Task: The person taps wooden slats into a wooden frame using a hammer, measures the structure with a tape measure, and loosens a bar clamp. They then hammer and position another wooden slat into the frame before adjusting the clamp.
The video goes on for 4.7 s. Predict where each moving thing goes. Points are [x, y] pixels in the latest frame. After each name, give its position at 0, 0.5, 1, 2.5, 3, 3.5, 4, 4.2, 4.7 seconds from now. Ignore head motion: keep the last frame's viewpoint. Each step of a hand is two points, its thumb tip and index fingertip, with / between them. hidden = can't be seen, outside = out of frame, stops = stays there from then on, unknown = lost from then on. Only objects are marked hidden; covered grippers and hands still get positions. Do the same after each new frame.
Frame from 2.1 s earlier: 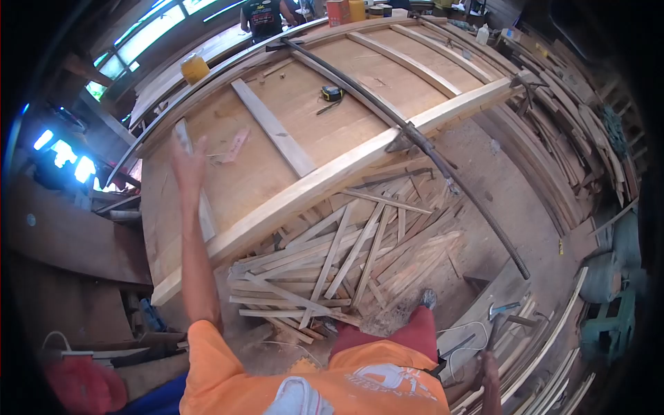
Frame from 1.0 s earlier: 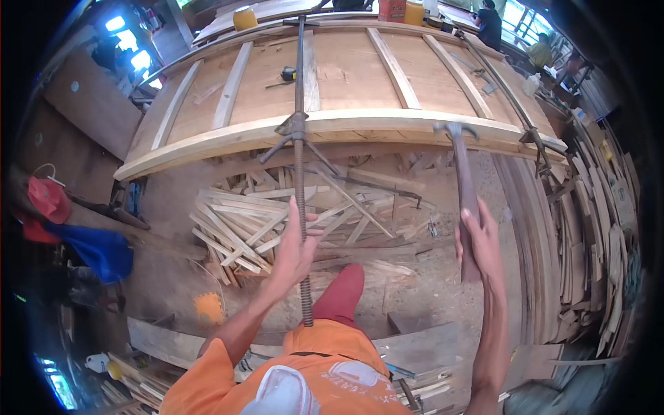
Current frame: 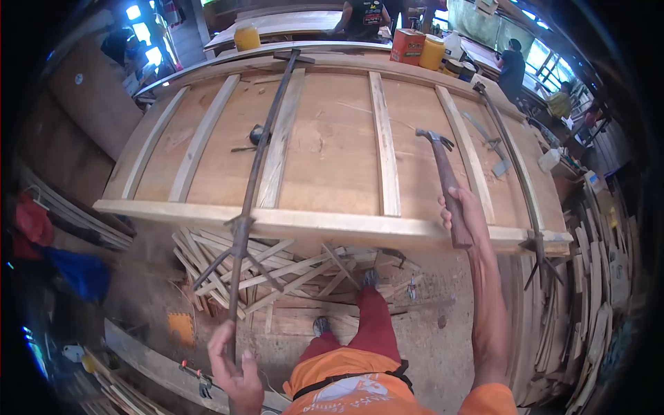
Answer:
claw hammer: [446, 176] [422, 113] [418, 63] [458, 243] [420, 313] [426, 261] [421, 290] [425, 258] [424, 268]
left hand: [244, 354]/[224, 326] [403, 145]/[374, 129] [397, 153]/[379, 124] [399, 150]/[368, 128] [403, 157]/[375, 127] stops
right hand: [451, 188]/[445, 176] [425, 109]/[420, 109] [423, 69]/[425, 67] [472, 250]/[488, 244] [433, 321]/[445, 293] [439, 272]/[459, 258] [432, 302]/[450, 282] [437, 269]/[459, 255] [438, 285]/[460, 269]

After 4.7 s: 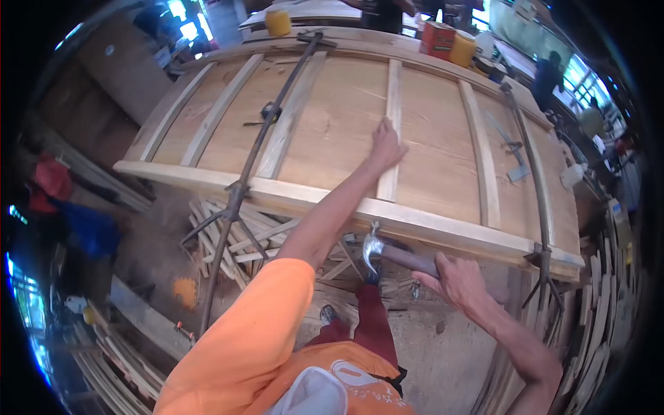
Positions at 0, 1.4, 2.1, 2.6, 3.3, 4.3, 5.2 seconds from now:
claw hammer: [409, 259] [433, 152] stops
black and yellow tape measure: [271, 112] [268, 111] [287, 177] [292, 241] [302, 264] [306, 297] [293, 336]
left hand: [406, 145]/[383, 113] [273, 115]/[273, 98] [266, 201]/[274, 144] [260, 228]/[273, 216] [267, 231]/[282, 221] [286, 281]/[290, 273] [203, 138]/[214, 147]
right hand: [417, 280]/[446, 267] [391, 182]/[389, 177] [272, 180]/[306, 142] [286, 230]/[274, 210] [282, 252]/[286, 234] [296, 274]/[306, 264] [316, 322]/[313, 317]

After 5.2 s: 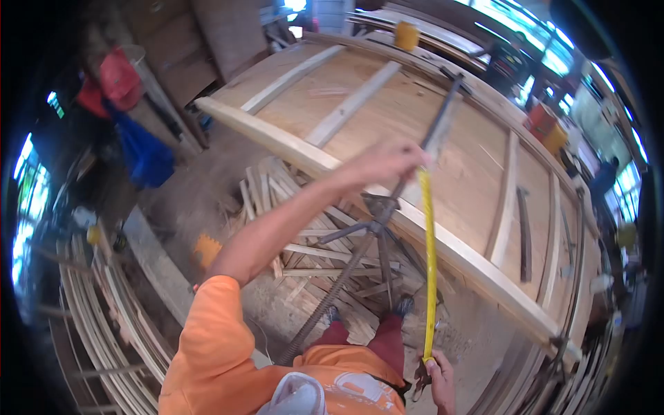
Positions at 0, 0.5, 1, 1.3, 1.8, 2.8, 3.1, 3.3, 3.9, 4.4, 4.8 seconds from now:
black and yellow tape measure: [426, 368] [488, 202] [467, 151] [463, 150] [407, 299] [401, 288] [399, 288] [398, 288] [427, 294] [485, 292] [483, 275]
left hand: [431, 157]/[421, 165] [362, 127]/[349, 115] [362, 131]/[350, 122] [362, 131]/[351, 122] [362, 135]/[349, 128] [364, 136]/[351, 131] [361, 136]/[349, 132] [363, 137]/[351, 134] [359, 137]/[348, 131] [355, 135]/[344, 128] [348, 131]/[334, 116]
right hand: [432, 355]/[425, 350] [498, 182]/[485, 190] [474, 135]/[464, 142] [470, 134]/[461, 140] [427, 273]/[413, 274] [409, 271]/[403, 274] [411, 273]/[402, 274] [405, 275]/[402, 276] [450, 275]/[436, 274] [518, 278]/[514, 267] [496, 256]/[507, 244]

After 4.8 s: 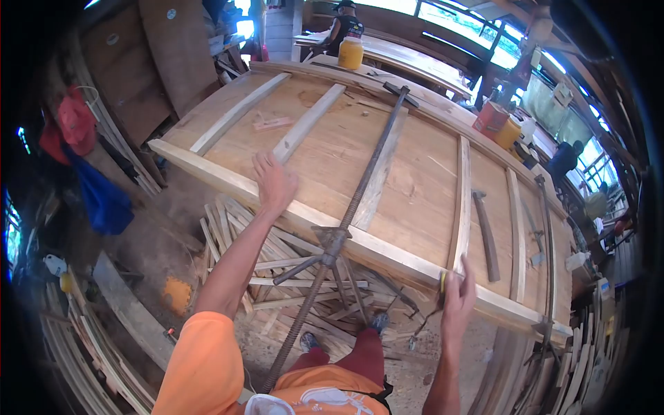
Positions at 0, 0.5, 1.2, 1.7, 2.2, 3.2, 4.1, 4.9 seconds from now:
black and yellow tape measure: [444, 288] [427, 205] stops
left hand: [290, 166]/[276, 153] [290, 173]/[278, 160] [295, 174]/[283, 160] [299, 148]/[278, 146] [304, 145]/[284, 149] [302, 145]/[282, 149] stops
right hand: [452, 271]/[463, 256] [417, 202]/[428, 192] [458, 197]/[462, 188] [460, 197]/[459, 193] stops

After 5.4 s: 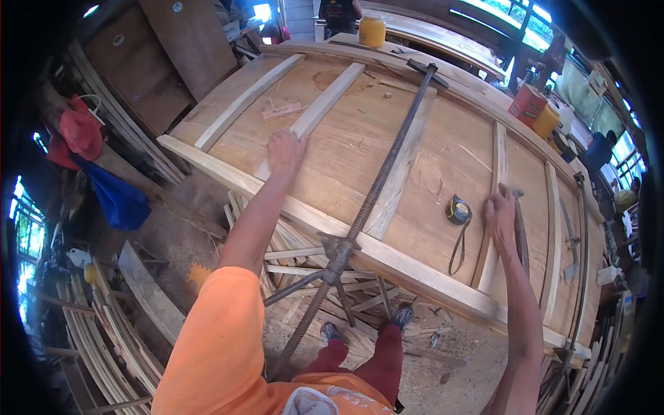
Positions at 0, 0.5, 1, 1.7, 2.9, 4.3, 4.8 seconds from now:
long metal bar clamp: [343, 248] [343, 248] [343, 248] [343, 248] [339, 261] [359, 223] [339, 253]
left hand: [307, 134]/[286, 134] [307, 134]/[285, 134] [307, 135]/[285, 134] [208, 328]/[208, 320] [298, 299]/[285, 298] [270, 290]/[269, 286] [292, 327]/[305, 311]
right hand: [492, 199]/[492, 198] [492, 200]/[491, 198] [493, 200]/[491, 198] [495, 198]/[497, 202] [342, 300]/[336, 321] [352, 377]/[290, 352] [331, 301]/[318, 300]

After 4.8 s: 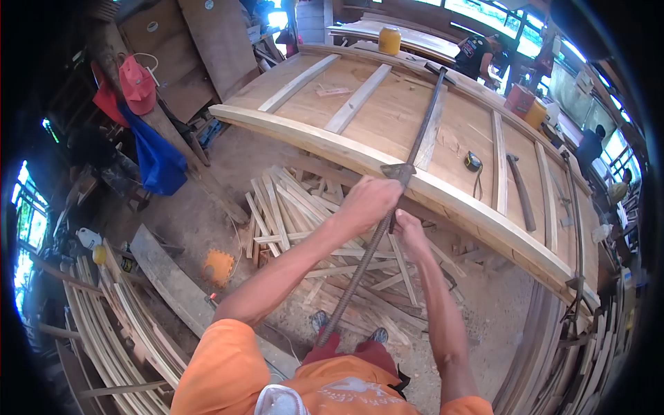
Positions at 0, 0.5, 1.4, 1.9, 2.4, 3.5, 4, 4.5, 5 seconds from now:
claw hammer: [522, 191] [522, 191] [520, 187] [531, 179] [539, 204] [387, 85] [391, 93] stops
left hand: [391, 200]/[397, 192] [372, 186]/[363, 169] [373, 297]/[354, 252] [356, 309]/[350, 276] [321, 327]/[326, 294] [310, 76]/[300, 70] [316, 74]/[312, 66] [319, 68]/[317, 59] [319, 70]/[319, 64]
right hand: [400, 207]/[389, 210] [443, 214]/[417, 217] [527, 212]/[531, 215] [529, 181]/[529, 194] [512, 173]/[508, 174] [371, 76]/[377, 85] [383, 88]/[391, 83] [429, 95]/[435, 101] [376, 79]/[386, 78]

